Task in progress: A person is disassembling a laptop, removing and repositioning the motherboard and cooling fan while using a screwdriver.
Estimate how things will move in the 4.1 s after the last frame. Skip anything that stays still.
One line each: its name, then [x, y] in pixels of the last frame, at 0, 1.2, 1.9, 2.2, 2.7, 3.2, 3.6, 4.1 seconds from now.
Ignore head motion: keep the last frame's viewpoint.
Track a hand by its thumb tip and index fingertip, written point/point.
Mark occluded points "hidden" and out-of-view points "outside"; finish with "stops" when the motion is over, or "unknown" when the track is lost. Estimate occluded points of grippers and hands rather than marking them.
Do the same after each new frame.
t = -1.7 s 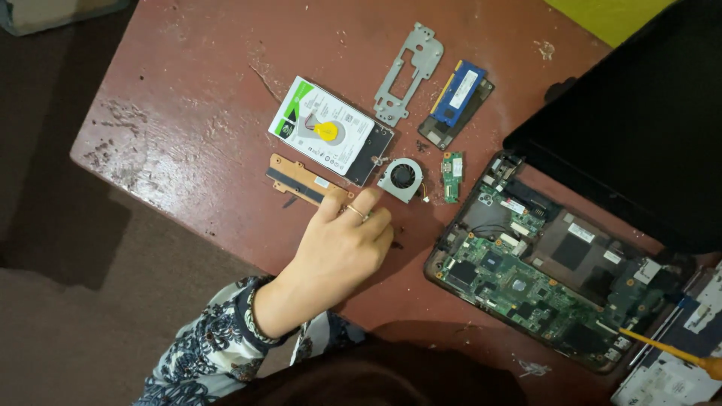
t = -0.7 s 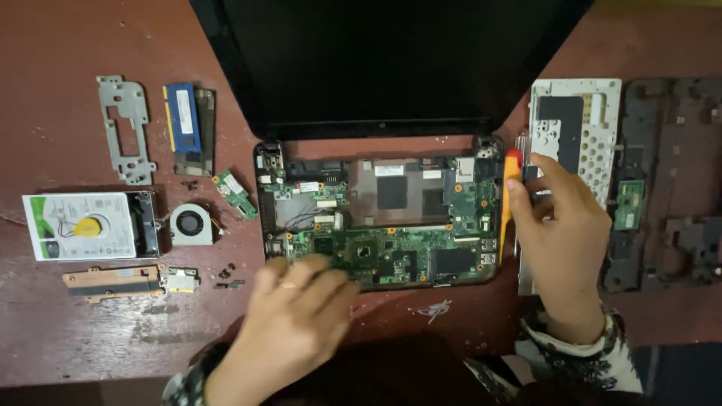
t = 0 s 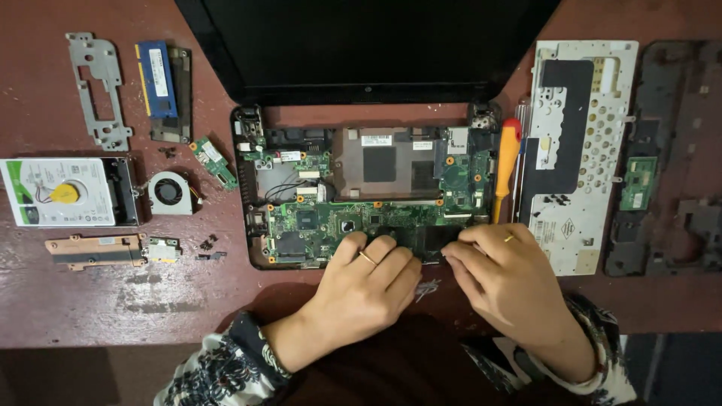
small black metal bracket: [433, 263] [432, 261] [429, 266] [426, 266] [331, 273] [236, 281] [159, 287] [205, 272]
left hand: [421, 268]/[413, 265] [417, 259]/[422, 253] [418, 267]/[409, 263] [429, 280]/[410, 268] [412, 271]/[397, 283] [178, 302]/[183, 315] [163, 309]/[147, 294] [221, 308]/[200, 277]
right hand: [449, 258]/[445, 248] [450, 260]/[451, 258] [443, 268]/[446, 262] [441, 264]/[443, 255] [457, 254]/[458, 250] [458, 236]/[466, 225] [464, 224]/[470, 212] [458, 216]/[464, 207]

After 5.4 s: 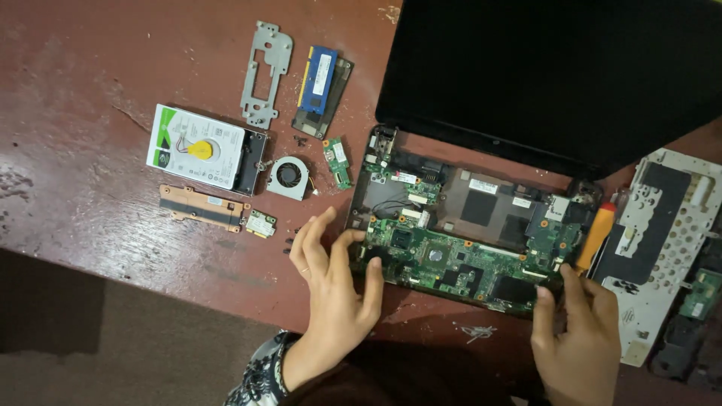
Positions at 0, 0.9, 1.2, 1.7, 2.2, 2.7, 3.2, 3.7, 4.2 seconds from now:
left hand: [374, 259]/[363, 240] [369, 245]/[365, 242] [367, 242]/[366, 244] [361, 231]/[359, 233] [384, 242]/[365, 235] [370, 235]/[357, 236] [433, 266]/[474, 233] [388, 264]/[367, 227] [381, 262]/[362, 240]
right hand: [543, 293]/[564, 269] [556, 302]/[564, 266] [563, 307]/[565, 267] [556, 300]/[561, 268] [562, 298]/[578, 266] [564, 297]/[573, 265] [561, 300]/[574, 266] [562, 303]/[560, 262] [540, 299]/[565, 259]

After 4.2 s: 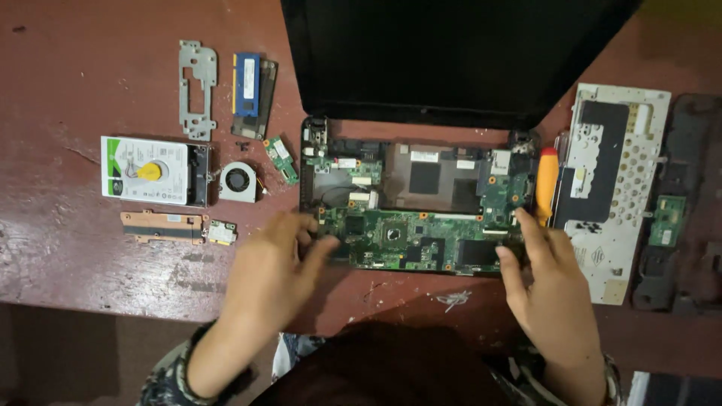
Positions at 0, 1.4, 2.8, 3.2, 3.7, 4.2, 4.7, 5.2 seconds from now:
green laptop motherboard: [423, 238] [419, 234] [439, 237] stops
left hand: [336, 245]/[316, 229] [312, 225]/[313, 220] [509, 192]/[509, 196] [533, 191]/[511, 193] [535, 192]/[520, 192] [523, 205]/[517, 204] [540, 201]/[530, 208] [501, 210]/[501, 215]
right hand: [502, 255]/[520, 211] [516, 244]/[523, 211] [516, 236]/[523, 206] [516, 242]/[523, 207] [514, 240]/[522, 208] [519, 238]/[522, 217] [518, 240]/[520, 227] [517, 237]/[521, 216]

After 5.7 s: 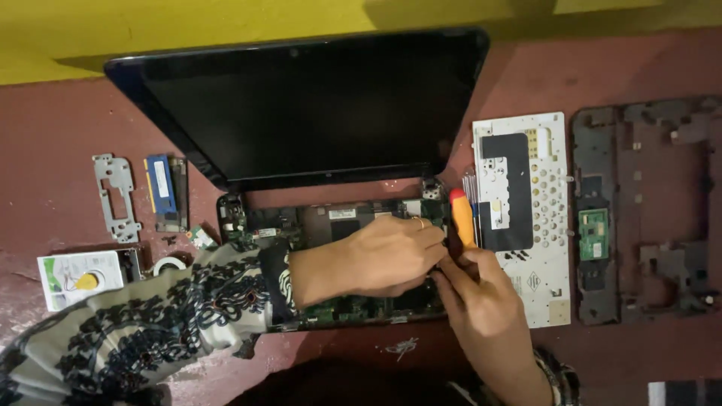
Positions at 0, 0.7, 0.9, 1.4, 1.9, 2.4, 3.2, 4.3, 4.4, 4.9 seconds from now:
left hand: [423, 256]/[427, 257] [412, 200]/[392, 203] [409, 224]/[415, 201] [425, 247]/[425, 238] [444, 241]/[439, 238] [439, 250]/[431, 253] [439, 255]/[434, 252] [420, 238]/[416, 241] [426, 246]/[424, 232] [420, 212]/[421, 229]

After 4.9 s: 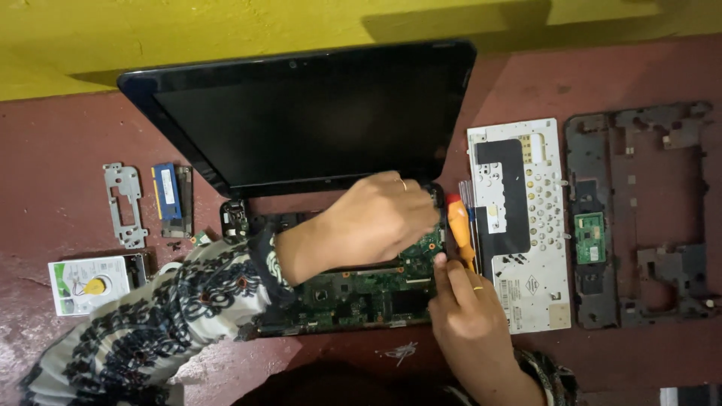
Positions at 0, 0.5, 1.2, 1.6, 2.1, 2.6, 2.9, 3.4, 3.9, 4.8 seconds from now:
green laptop motherboard: [354, 294] [354, 294] [336, 297] [339, 298] [343, 299] [343, 299] [345, 292] [357, 288] [358, 294] [374, 285]
left hand: [416, 214]/[418, 231] [359, 284]/[387, 258] [314, 342]/[317, 331] [315, 338]/[316, 334] [310, 341]/[314, 338] [300, 350]/[307, 340] [299, 342]/[300, 337] [247, 313]/[224, 296] [239, 318]/[237, 302] [249, 313]/[238, 301]
right hand: [441, 288]/[440, 256] [451, 302]/[439, 256] [441, 209]/[433, 201] [434, 220]/[433, 223] [412, 200]/[405, 201] [344, 220]/[338, 206] [370, 268]/[352, 253] [397, 327]/[397, 280] [417, 340]/[422, 284] [353, 329]/[351, 266]

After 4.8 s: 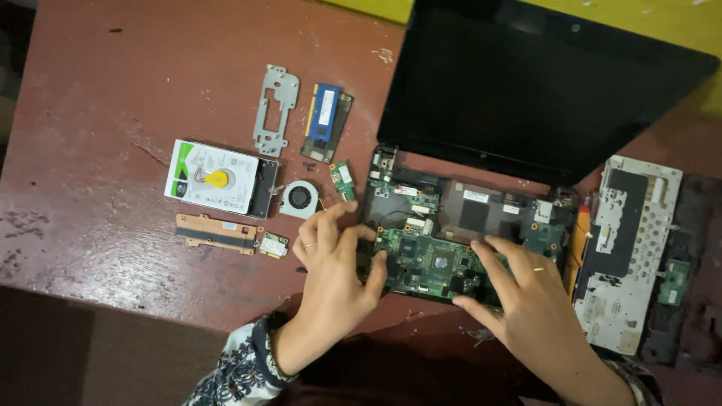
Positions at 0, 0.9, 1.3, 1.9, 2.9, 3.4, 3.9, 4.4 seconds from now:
green laptop motherboard: [465, 270] [467, 272] [464, 276] [447, 275] [473, 245] [470, 226] [476, 228] [471, 273]
left hand: [383, 254]/[372, 240] [383, 260]/[370, 240] [393, 323]/[398, 297] [387, 323]/[394, 297] [386, 323]/[394, 293] [384, 321]/[393, 293] [384, 320]/[395, 293] [372, 294]/[368, 275]
right hand: [459, 300]/[477, 242] [444, 310]/[461, 243] [441, 310]/[456, 243] [436, 304]/[451, 242] [485, 282]/[469, 230] [483, 241]/[467, 215] [487, 264]/[469, 226] [451, 316]/[458, 255]

